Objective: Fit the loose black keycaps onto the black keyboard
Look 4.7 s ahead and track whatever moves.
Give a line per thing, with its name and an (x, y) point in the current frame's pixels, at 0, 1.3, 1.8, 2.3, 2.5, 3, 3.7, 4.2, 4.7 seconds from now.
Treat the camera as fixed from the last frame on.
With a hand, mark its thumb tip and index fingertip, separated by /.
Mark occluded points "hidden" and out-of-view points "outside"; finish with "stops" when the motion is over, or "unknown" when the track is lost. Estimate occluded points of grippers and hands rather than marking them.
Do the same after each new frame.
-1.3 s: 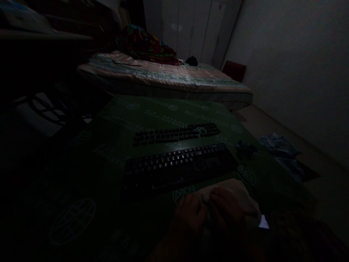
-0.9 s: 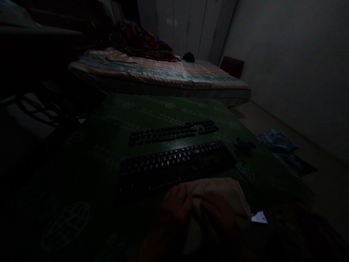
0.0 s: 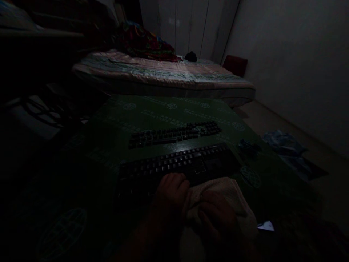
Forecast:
beige cloth: (217, 213) (212, 205) stops
black keycap: hidden hidden hidden hidden hidden hidden (188, 126) (188, 165) (196, 182)
left hand: (187, 190)/(190, 189) (195, 175)/(195, 170) (193, 176)/(193, 171) (192, 177)/(191, 171) (191, 177)/(191, 171) (188, 180)/(189, 175) (186, 179)/(189, 176) (190, 177)/(191, 173) (198, 187)/(199, 188)
right hand: (204, 212)/(199, 212) (199, 257)/(195, 260) unknown

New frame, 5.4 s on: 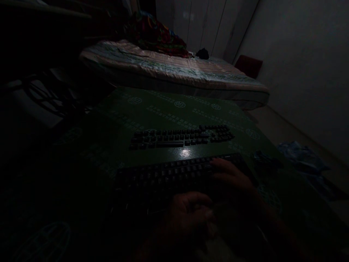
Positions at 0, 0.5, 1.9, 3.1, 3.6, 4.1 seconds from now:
black keycap: (212, 166) (205, 161) (206, 164) hidden hidden hidden
left hand: (214, 215)/(212, 207) (217, 223)/(215, 214) (217, 227)/(216, 217) (218, 230)/(220, 217) (218, 227)/(219, 213) (218, 221)/(219, 211)
right hand: (216, 186)/(211, 180) (207, 172)/(204, 172) (207, 181)/(203, 176) unknown

